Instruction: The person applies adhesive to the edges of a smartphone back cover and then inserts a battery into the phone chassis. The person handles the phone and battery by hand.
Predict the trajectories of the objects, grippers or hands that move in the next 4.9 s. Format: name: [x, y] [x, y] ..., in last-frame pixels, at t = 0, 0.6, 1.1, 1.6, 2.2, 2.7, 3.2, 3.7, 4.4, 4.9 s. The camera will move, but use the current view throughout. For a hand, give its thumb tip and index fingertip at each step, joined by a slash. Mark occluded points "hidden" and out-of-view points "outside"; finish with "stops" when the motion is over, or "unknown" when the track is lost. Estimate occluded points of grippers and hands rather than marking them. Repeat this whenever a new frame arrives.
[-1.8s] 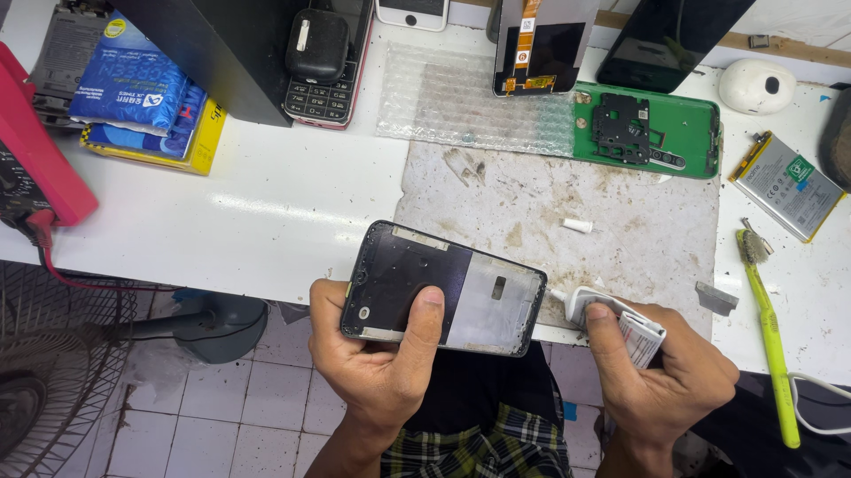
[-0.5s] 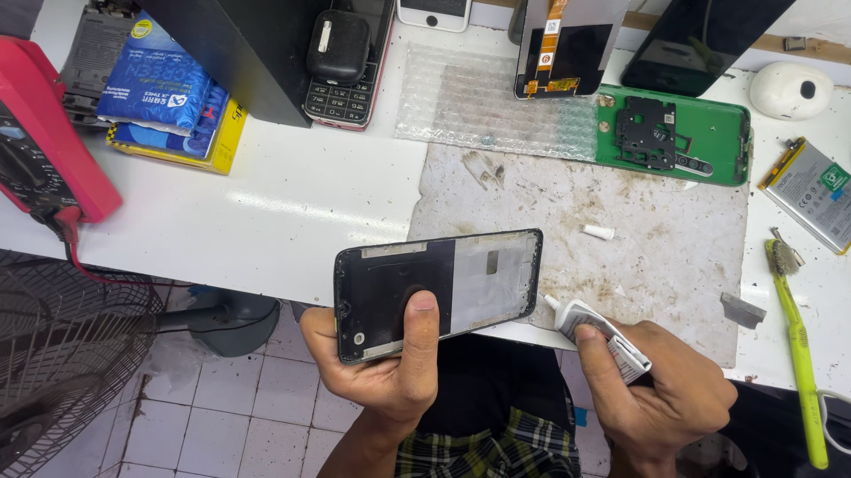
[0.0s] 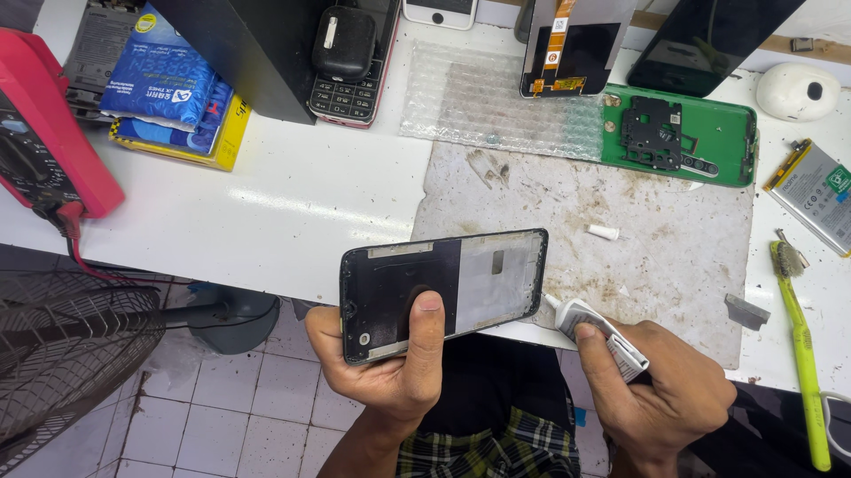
black and silver phone chassis: [444, 293] [446, 294] [446, 295] [445, 294] [446, 294] [447, 293] [446, 294] [445, 294] [444, 295] [494, 338]
white glue tube: [601, 335] [604, 331] [602, 332] [602, 336] [602, 341] [602, 346] [601, 352] [599, 352] [602, 384] [552, 424]
left hand: [425, 301]/[376, 317] [426, 302]/[377, 319] [426, 302]/[375, 321] [427, 302]/[376, 319] [426, 301]/[375, 319] [428, 300]/[376, 317] [426, 303]/[376, 319] [426, 301]/[378, 320] [425, 302]/[375, 318] [459, 365]/[414, 353]
right hand: [592, 318]/[606, 315] [596, 314]/[607, 314] [593, 315]/[605, 313] [592, 319]/[605, 321] [591, 322]/[604, 324] [589, 325]/[601, 327] [589, 329]/[601, 336] [587, 330]/[598, 333] [590, 373]/[596, 374] [580, 426]/[543, 402]

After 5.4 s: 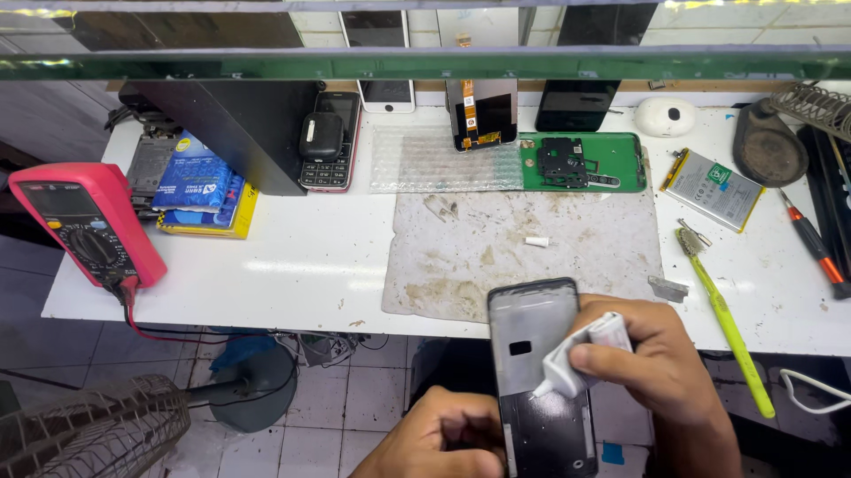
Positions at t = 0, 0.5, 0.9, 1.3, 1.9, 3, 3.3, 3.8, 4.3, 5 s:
black and silver phone chassis: [541, 380] [533, 353] [545, 350] [554, 349] [557, 347] stops
white glue tube: [582, 355] [613, 298] [592, 269] [574, 270] [564, 271] [567, 274] [570, 274] [584, 279] [598, 284] [613, 292]
left hand: [489, 458]/[516, 442] [548, 414]/[548, 403] [540, 392]/[562, 411] [560, 397]/[577, 412] [565, 395]/[581, 412] [573, 394]/[586, 416] stops
right hand: [585, 353]/[576, 355] [603, 298]/[588, 292] [581, 269]/[580, 263] [560, 267]/[567, 254] [549, 270]/[555, 254] [553, 271]/[565, 261] [556, 270]/[568, 263] [568, 273]/[581, 276] [585, 278]/[593, 287] [599, 286]/[604, 293]

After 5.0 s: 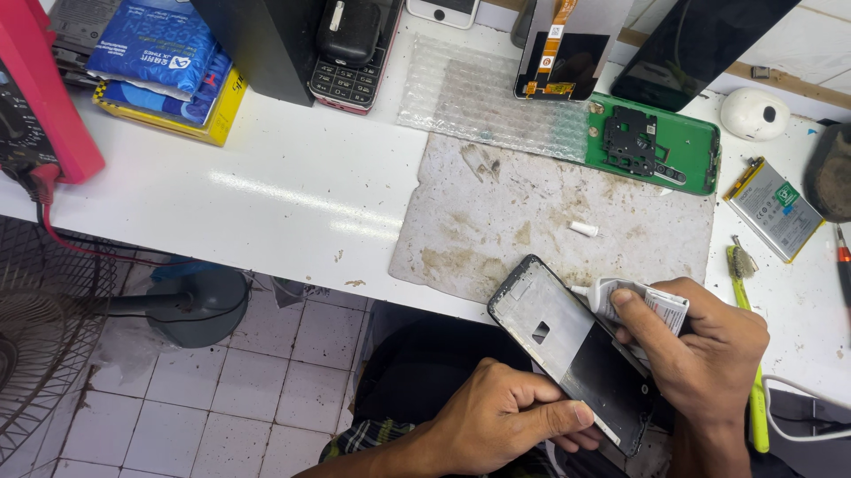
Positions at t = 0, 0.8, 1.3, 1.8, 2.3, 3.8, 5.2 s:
black and silver phone chassis: [574, 353] [570, 355] [569, 357] [568, 357] [565, 357] [459, 282] [463, 284]
white glue tube: [640, 304] [657, 324] [668, 338] [679, 353] [692, 369] [676, 311] [607, 281]
left hand: [584, 412]/[589, 426] [582, 414]/[587, 428] [579, 415]/[584, 429] [578, 417]/[581, 432] [575, 421]/[579, 436] [487, 344]/[500, 350] [491, 341]/[505, 351]
right hand: [626, 295]/[628, 303] [645, 314]/[648, 327] [658, 328]/[657, 339] [668, 343]/[668, 351] [682, 358]/[683, 368] [653, 301]/[662, 290] [593, 265]/[604, 281]

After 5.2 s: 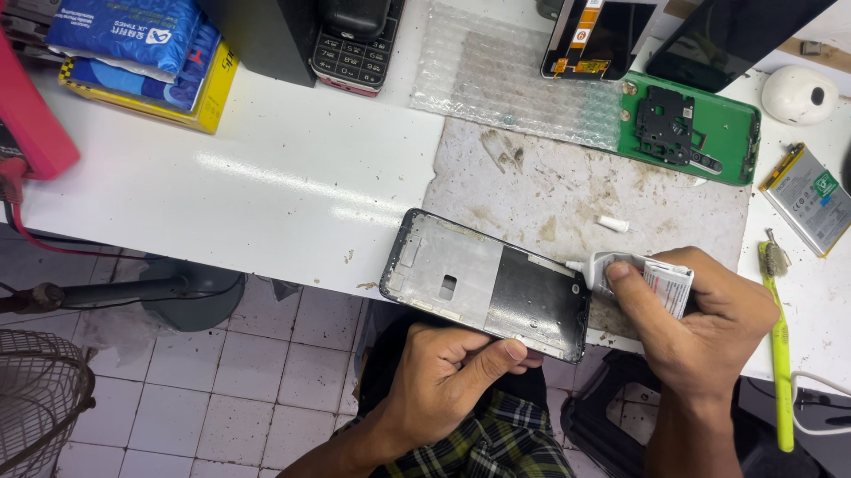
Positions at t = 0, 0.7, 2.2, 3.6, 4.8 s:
black and silver phone chassis: [485, 284] [484, 285] [486, 284] [412, 318] [414, 320]
white glue tube: [638, 280] [637, 281] [651, 287] [582, 270] [567, 267]
left hand: [518, 346]/[530, 353] [517, 347]/[528, 354] [517, 348]/[529, 356] [471, 357]/[474, 340] [474, 357]/[474, 335]
right hand: [623, 264]/[634, 280] [621, 266]/[630, 284] [641, 269]/[648, 292] [569, 263]/[579, 254] [553, 263]/[558, 257]

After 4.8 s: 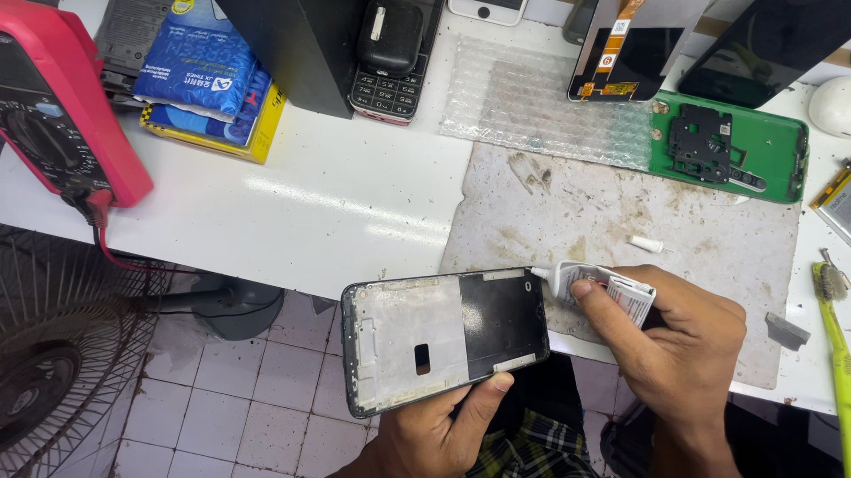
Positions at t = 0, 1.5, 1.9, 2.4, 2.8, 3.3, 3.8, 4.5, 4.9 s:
white glue tube: [602, 289] [603, 287] [606, 286] [608, 288] [609, 289] [610, 283] [609, 291] [611, 298] [613, 304]
right hand: [587, 285]/[592, 279] [587, 281]/[593, 276] [592, 280]/[598, 277] [592, 281]/[601, 277] [595, 282]/[602, 283] [598, 278]/[605, 278] [595, 284]/[600, 287] [597, 290]/[604, 296] [598, 293]/[606, 304]

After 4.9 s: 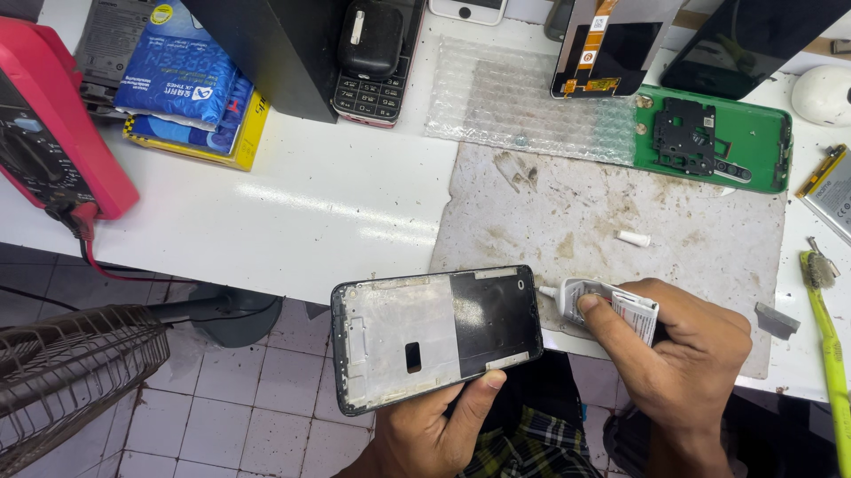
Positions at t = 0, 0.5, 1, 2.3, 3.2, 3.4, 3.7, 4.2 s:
black and silver phone chassis: [437, 337] [437, 339] [436, 338] [435, 331] [479, 308] [470, 283] [490, 295] [546, 356]
white glue tube: [608, 307] [609, 309] [605, 296] [595, 297] [747, 347] [748, 338] [762, 290] [771, 292]
left hand: [496, 376]/[497, 357] [495, 376]/[496, 357] [495, 376]/[496, 358] [486, 375]/[491, 359] [519, 341]/[550, 333] [509, 312]/[550, 304] [523, 326]/[571, 331] [597, 409]/[617, 385]
right hand: [592, 296]/[601, 307] [593, 296]/[603, 310] [592, 287]/[601, 300] [592, 295]/[597, 295] [760, 346]/[727, 337] [752, 335]/[735, 311] [754, 274]/[807, 256] [713, 365]/[610, 334]

